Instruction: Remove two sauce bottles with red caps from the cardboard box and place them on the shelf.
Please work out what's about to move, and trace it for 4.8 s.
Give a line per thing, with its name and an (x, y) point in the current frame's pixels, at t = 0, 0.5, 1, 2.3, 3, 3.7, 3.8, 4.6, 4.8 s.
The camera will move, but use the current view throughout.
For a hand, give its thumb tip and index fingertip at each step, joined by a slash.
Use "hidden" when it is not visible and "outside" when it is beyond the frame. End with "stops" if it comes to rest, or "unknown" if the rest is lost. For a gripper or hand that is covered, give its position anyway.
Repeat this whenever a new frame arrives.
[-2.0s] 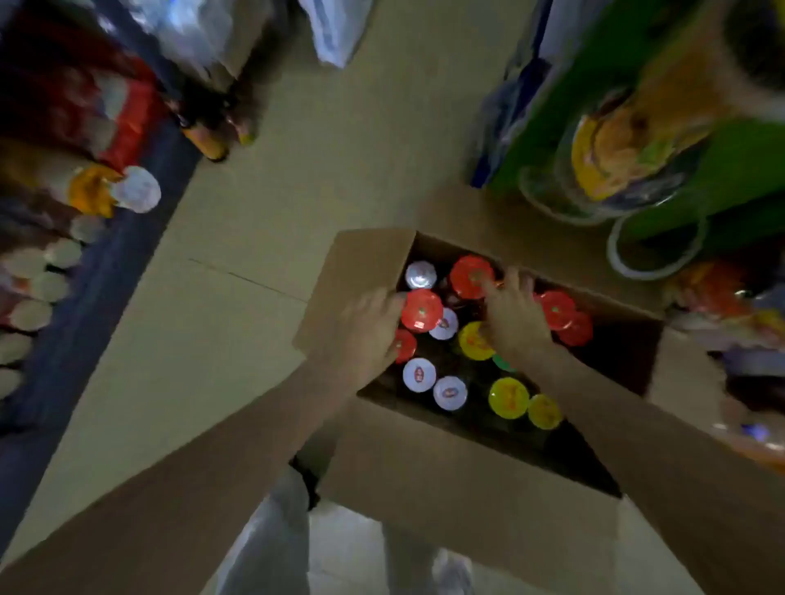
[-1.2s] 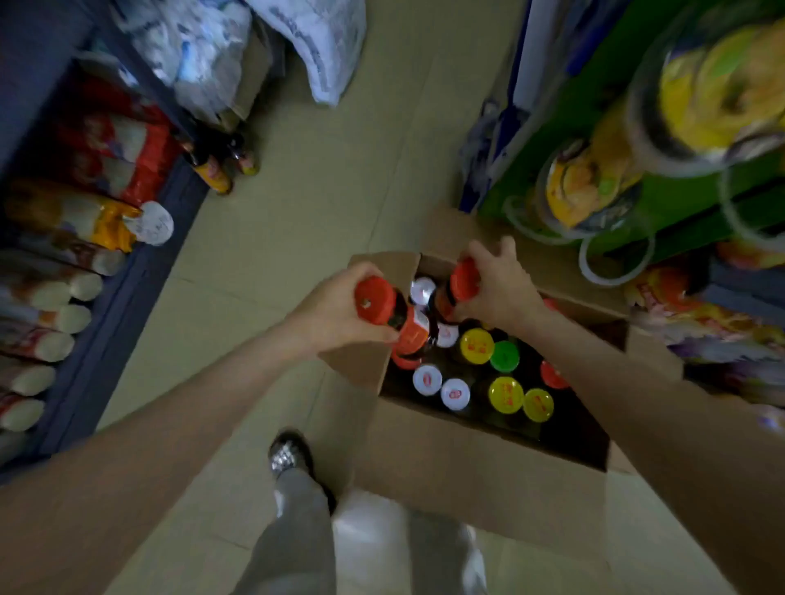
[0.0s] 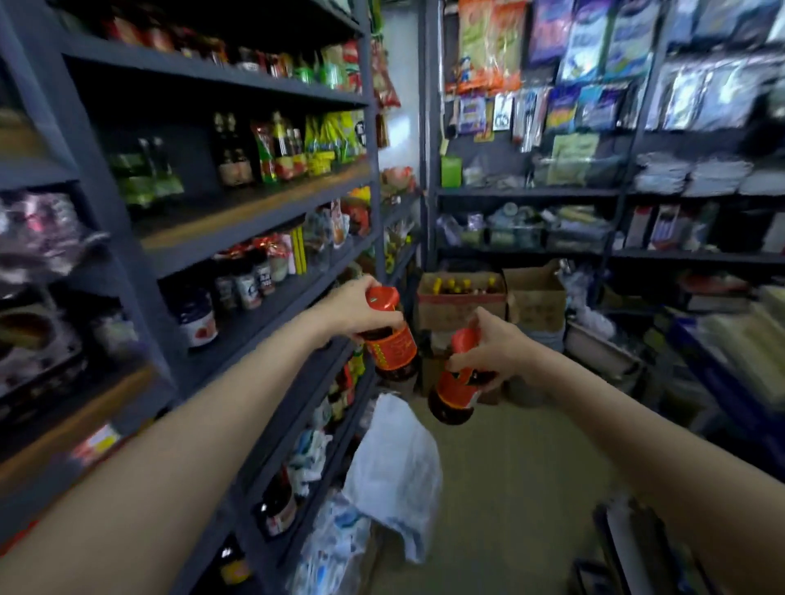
short red-lidded sauce jar with orange-red label: (390, 334) (377, 158) (365, 40) (258, 37) (230, 35) (229, 31) (238, 29) (290, 49) (282, 49)
tall red-lidded sauce jar with red label: (460, 375) (412, 182) (362, 51) (255, 40) (237, 40) (196, 35) (205, 34) (196, 35) (192, 34)
left hand: (406, 318)/(391, 295) (387, 148)/(374, 132) (341, 12)/outside (233, 12)/(207, 9) (212, 40)/(167, 13) (204, 33)/(165, 0) (220, 33)/outside (229, 54)/(169, 26) (222, 57)/(167, 24)
right hand: (442, 363)/(461, 330) (404, 163)/(417, 148) (366, 6)/(368, 13) outside (236, 31)/(224, 31) (198, 48)/(186, 38) (211, 33)/(203, 29) (261, 71)/(248, 53) (259, 72)/(242, 48)

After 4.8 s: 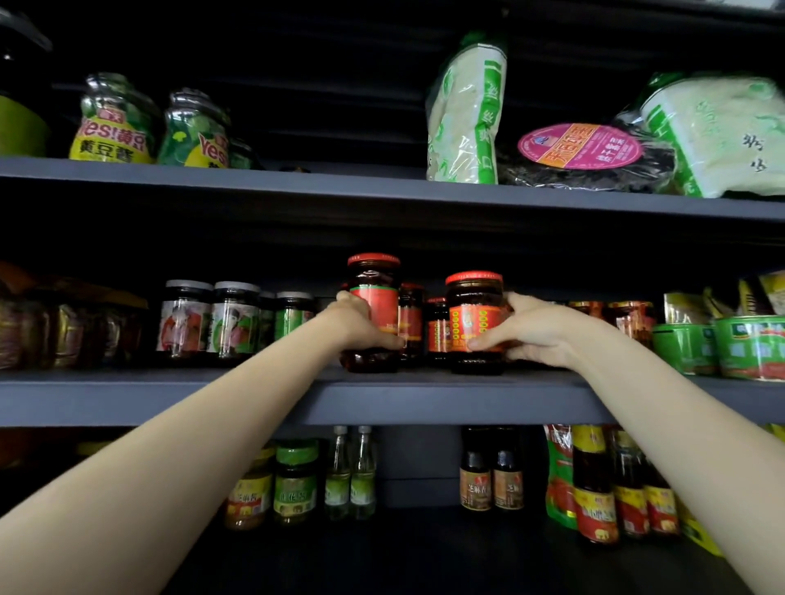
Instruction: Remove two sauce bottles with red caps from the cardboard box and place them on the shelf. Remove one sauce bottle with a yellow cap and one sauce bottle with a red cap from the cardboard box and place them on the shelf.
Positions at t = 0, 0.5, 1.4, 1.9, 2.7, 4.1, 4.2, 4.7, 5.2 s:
short red-lidded sauce jar with orange-red label: (475, 323) (467, 324) (444, 323) stops
tall red-lidded sauce jar with red label: (373, 313) (383, 315) (383, 315) (420, 314) (368, 318) (354, 312) stops
left hand: (405, 338)/(353, 306) (392, 345)/(380, 325) (367, 346)/(366, 329) (339, 312)/(350, 310) (329, 331)/(344, 326) (29, 459)/(86, 419) outside unknown
right hand: (465, 357)/(465, 317) (451, 332)/(459, 270) (411, 318)/(415, 310) (396, 333)/(422, 308) (338, 335)/(378, 312) (108, 440)/(61, 464) outside unknown

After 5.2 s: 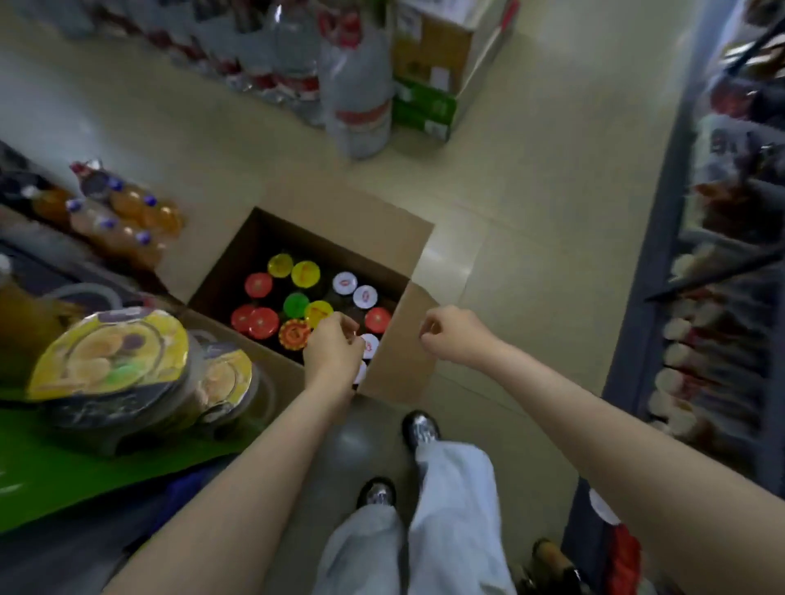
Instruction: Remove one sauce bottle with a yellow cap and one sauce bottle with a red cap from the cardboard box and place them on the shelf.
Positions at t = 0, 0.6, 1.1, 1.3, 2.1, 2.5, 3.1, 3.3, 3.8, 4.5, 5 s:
chili oil jar with red-and-yellow checkered lid: (294, 335) (291, 336) (329, 332) (307, 335) (346, 295) outside hidden hidden hidden hidden hidden
yellow-lidded sesame paste jar: (319, 314) (319, 314) (319, 314) (320, 313) (410, 253) hidden hidden hidden hidden hidden hidden
left hand: (354, 333)/(355, 327) (303, 351)/(281, 329) (344, 333)/(324, 321) (321, 327)/(301, 326) (366, 289)/(349, 283) outside unknown
right hand: (426, 332)/(424, 336) (304, 348)/(281, 316) (311, 291)/(327, 306) (327, 320)/(321, 296) (410, 268)/(416, 212) unknown

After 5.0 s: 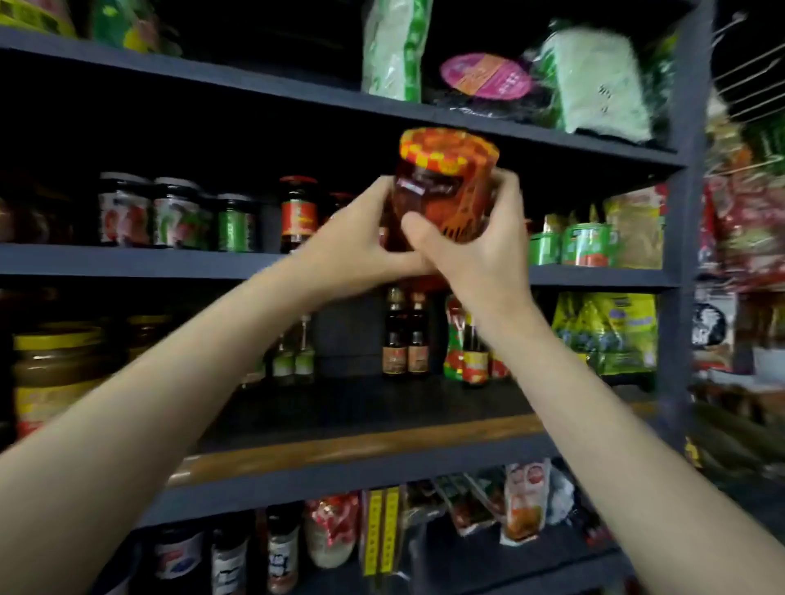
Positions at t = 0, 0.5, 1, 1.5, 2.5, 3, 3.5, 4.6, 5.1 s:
chili oil jar with red-and-yellow checkered lid: (442, 206) (460, 216) (452, 225) (441, 230) (416, 230) (403, 231) stops
yellow-lidded sesame paste jar: (58, 383) (58, 383) (58, 383) (58, 383) (58, 383) (58, 383) (117, 381) (114, 370) (121, 365)
left hand: (457, 258)/(431, 203) (412, 211)/(415, 201) (395, 220)/(421, 200) (388, 247)/(423, 232) (400, 203)/(404, 181) outside/(30, 352) outside/(17, 358) (43, 429)/(100, 383) (64, 413)/(117, 367)
right hand: (399, 217)/(457, 172) (440, 202)/(480, 189) (464, 222)/(449, 218) (455, 249)/(421, 233) (410, 222)/(393, 198) (90, 396)/(91, 324) (79, 373)/(128, 320) (162, 433)/(120, 393) (150, 422)/(125, 383)

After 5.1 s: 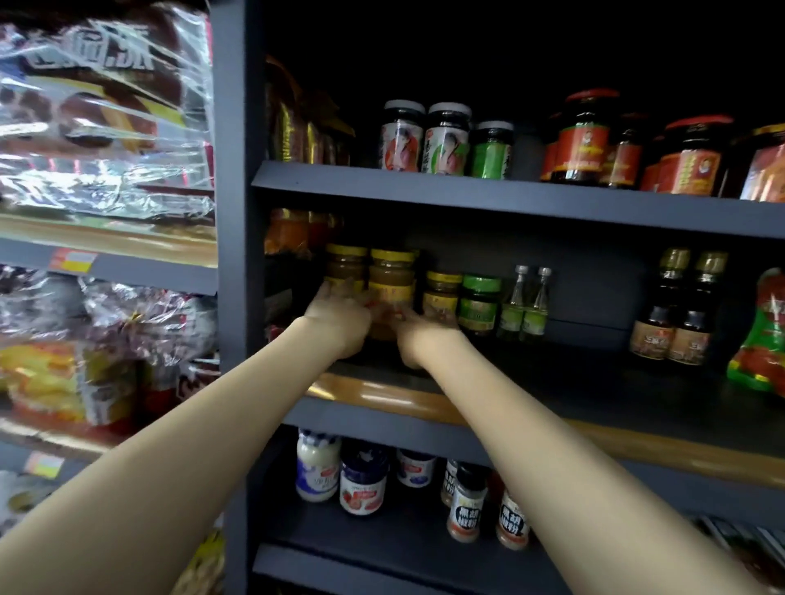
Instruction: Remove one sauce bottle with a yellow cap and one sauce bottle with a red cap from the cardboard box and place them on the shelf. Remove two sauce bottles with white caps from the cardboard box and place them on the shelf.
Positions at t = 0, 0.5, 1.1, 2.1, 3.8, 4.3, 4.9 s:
white-lidded sauce jar with green label: hidden hidden hidden hidden outside outside (454, 90)
white-lidded sauce jar with red label: hidden hidden hidden hidden hidden (266, 1) (372, 91)
left hand: (354, 328)/(388, 295) outside unknown
right hand: (412, 351)/(389, 310) outside unknown

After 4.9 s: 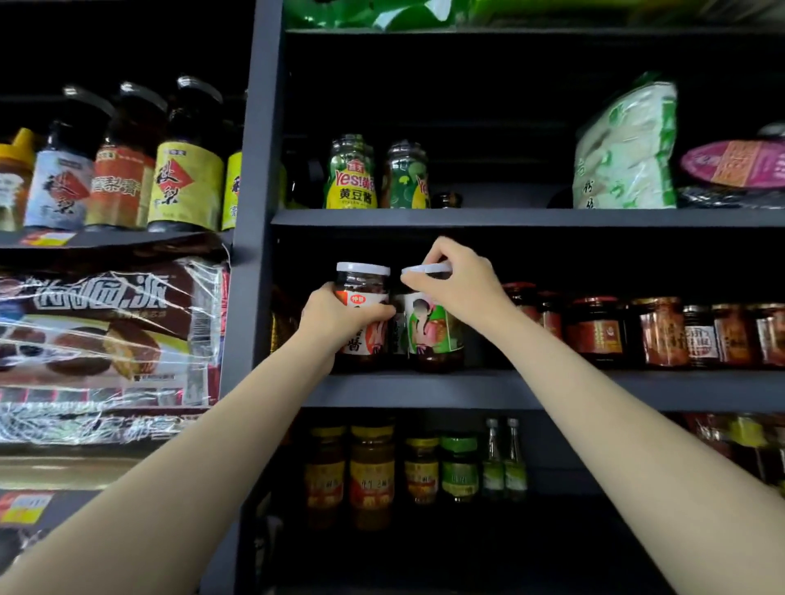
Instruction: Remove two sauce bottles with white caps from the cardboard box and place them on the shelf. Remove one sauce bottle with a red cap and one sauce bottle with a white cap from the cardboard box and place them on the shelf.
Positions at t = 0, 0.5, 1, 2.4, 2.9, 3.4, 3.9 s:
white-lidded sauce jar with green label: (430, 318) (423, 319) (413, 321) (305, 401) hidden hidden hidden
white-lidded sauce jar with red label: (362, 315) (365, 318) (368, 322) (281, 398) hidden hidden hidden
left hand: (397, 309)/(364, 291) (381, 338)/(364, 251) (372, 346)/(381, 262) (20, 527)/(57, 489) unknown
right hand: (401, 271)/(427, 275) (429, 354)/(411, 282) (421, 341)/(404, 293) (91, 545)/(56, 577) unknown

